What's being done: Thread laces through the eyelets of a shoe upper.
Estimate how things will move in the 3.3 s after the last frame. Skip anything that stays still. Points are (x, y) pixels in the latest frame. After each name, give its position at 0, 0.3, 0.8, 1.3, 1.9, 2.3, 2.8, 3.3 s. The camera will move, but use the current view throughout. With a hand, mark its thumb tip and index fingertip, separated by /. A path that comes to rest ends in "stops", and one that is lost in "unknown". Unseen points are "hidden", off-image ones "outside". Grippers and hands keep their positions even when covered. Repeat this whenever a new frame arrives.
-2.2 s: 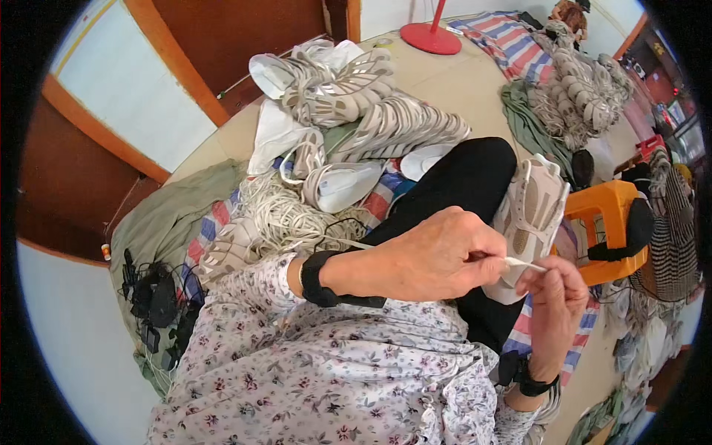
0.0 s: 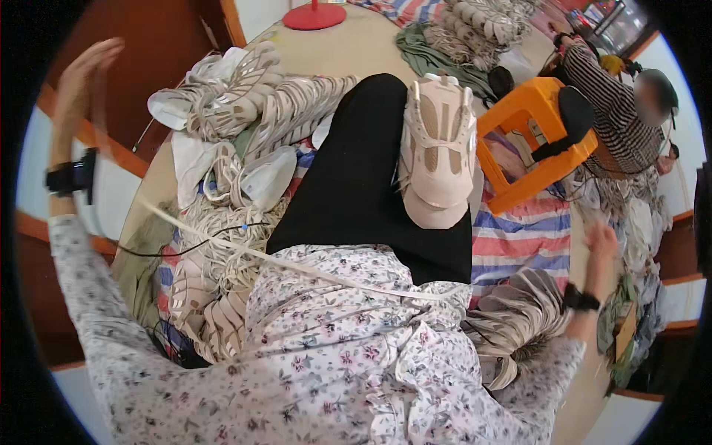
beige shoe upper: (438, 152) (438, 152) (438, 152) (438, 152) (440, 147) (435, 152) (418, 148) (424, 145)
flat cream shoelace: (300, 268) (419, 134) (413, 143) (417, 147) (444, 146) (433, 149) (405, 149) (403, 133)
left hand: (96, 56)/(113, 40) (375, 118)/(378, 114) (401, 145)/(398, 163) (367, 140)/(365, 155) (425, 153)/(429, 165) (406, 137)/(407, 158) (382, 141)/(385, 160) (375, 123)/(380, 141)
right hand: (597, 229)/(595, 231) (480, 151)/(472, 152) (435, 132)/(429, 139) (471, 150)/(464, 155) (470, 151)/(468, 151) (461, 152)/(463, 148) (428, 152)/(431, 149) (424, 150)/(425, 131)

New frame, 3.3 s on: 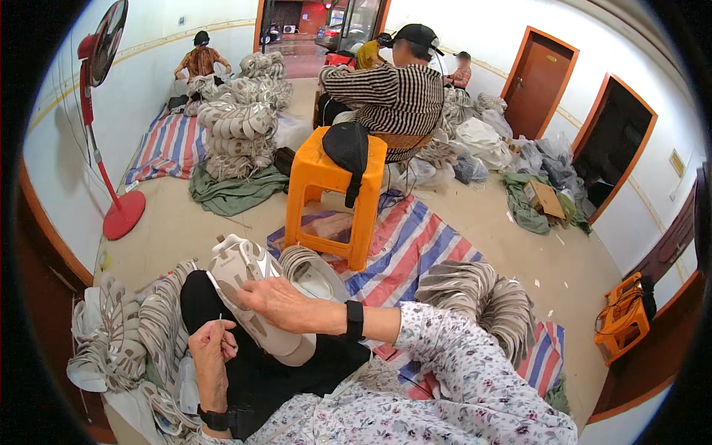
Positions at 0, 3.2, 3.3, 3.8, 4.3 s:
flat cream shoelace: (238, 311) (220, 259) (228, 289) (260, 263) (273, 271)
right hand: (260, 309)/(248, 299) (239, 284)/(229, 280) (253, 292)/(229, 265) (476, 187)/(470, 175) (545, 234)/(540, 231)

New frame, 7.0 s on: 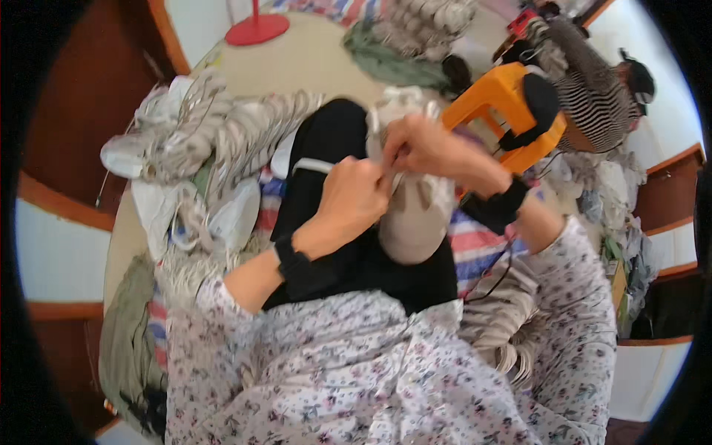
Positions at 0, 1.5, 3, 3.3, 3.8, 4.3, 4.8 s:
beige shoe upper: (413, 178) (409, 185) (400, 179) stops
flat cream shoelace: (398, 175) (384, 208) (401, 176) (396, 174) (405, 172) (414, 166) (402, 161)
left hand: (386, 179)/(375, 187) (379, 200)/(374, 177) (380, 203)/(372, 192) (370, 189)/(368, 187) (366, 194)/(373, 195) (400, 169)/(394, 156) (391, 141)/(393, 143)
right hand: (397, 167)/(391, 163) (389, 184)/(390, 181) (423, 168)/(424, 160) (447, 128)/(450, 126) (560, 78)/(562, 77) (530, 64)/(525, 61) (422, 184)/(426, 182)

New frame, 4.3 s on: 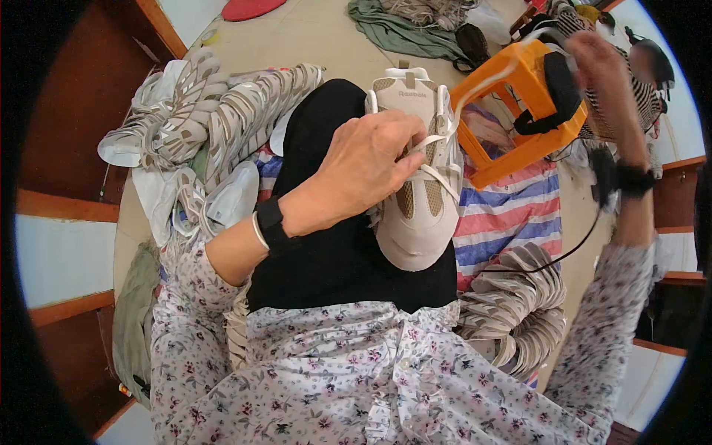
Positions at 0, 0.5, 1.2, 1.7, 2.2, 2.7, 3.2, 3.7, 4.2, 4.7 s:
beige shoe upper: (414, 170) (419, 165) (437, 155) (442, 157) (452, 159) (455, 154) (460, 155) (462, 156) (461, 153) (446, 160)
flat cream shoelace: (434, 150) (420, 145) (433, 130) (432, 135) (439, 136) (442, 132) (446, 136) (447, 136) (446, 134) (432, 124)
left hand: (418, 155)/(411, 140) (407, 121)/(410, 124) (413, 124)/(422, 131) (416, 124)/(425, 132) (426, 124)/(432, 133) (425, 123)/(433, 130) (428, 124)/(436, 132) (431, 125)/(440, 133) (428, 122)/(436, 128) (442, 138)/(456, 137)
right hand: (572, 43)/(566, 39) (443, 172)/(447, 171) (454, 145)/(456, 145) (454, 150)/(458, 157) (462, 158)/(461, 159) (460, 153)/(462, 156) (468, 159)/(474, 161) (467, 164)/(472, 166) (464, 154)/(469, 150) (401, 49)/(411, 40)

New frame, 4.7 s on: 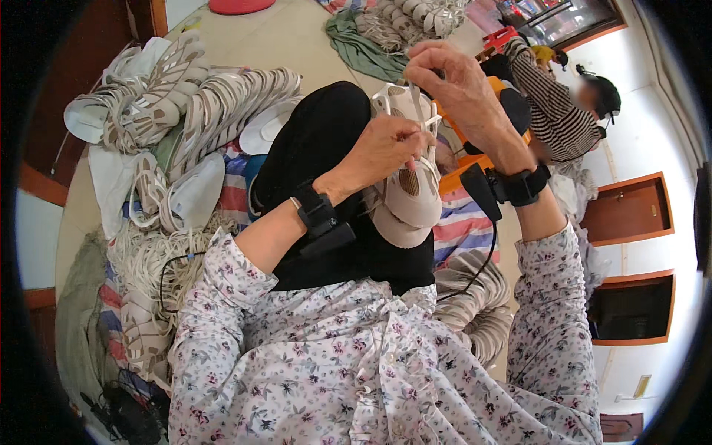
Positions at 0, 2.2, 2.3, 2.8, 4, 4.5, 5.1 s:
beige shoe upper: (403, 169) (375, 153) (383, 153) (372, 152) (372, 152) (374, 158) (375, 161)
flat cream shoelace: (423, 128) (358, 119) (359, 107) (363, 121) (368, 142) (379, 151) (381, 151)
right hand: (419, 67)/(422, 63) (392, 145)/(383, 138) (375, 120)/(374, 114) (494, 115)/(494, 119) (543, 294)/(546, 286) (430, 159)/(426, 155) (413, 150)/(410, 146)

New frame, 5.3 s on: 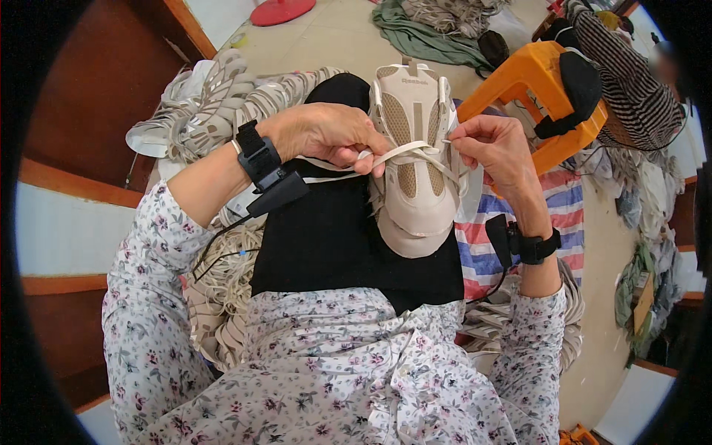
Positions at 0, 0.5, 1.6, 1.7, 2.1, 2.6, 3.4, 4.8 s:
flat cream shoelace: (414, 149) (412, 151) (395, 166) (387, 170) (379, 165) (414, 154) (435, 166) (415, 166)
left hand: (393, 150)/(380, 171) (388, 150)/(390, 169) (384, 155)/(377, 176) (383, 154)/(372, 176) (377, 101)/(386, 97) (367, 121)/(379, 120) (429, 133)/(431, 124) (429, 134)/(429, 130)
right hand: (457, 142)/(453, 140) (451, 141)/(449, 137) (400, 141)/(394, 141) (395, 145)/(391, 141) (420, 145)/(402, 124) (446, 99)/(439, 87) (524, 162)/(517, 157) (448, 155)/(447, 171)

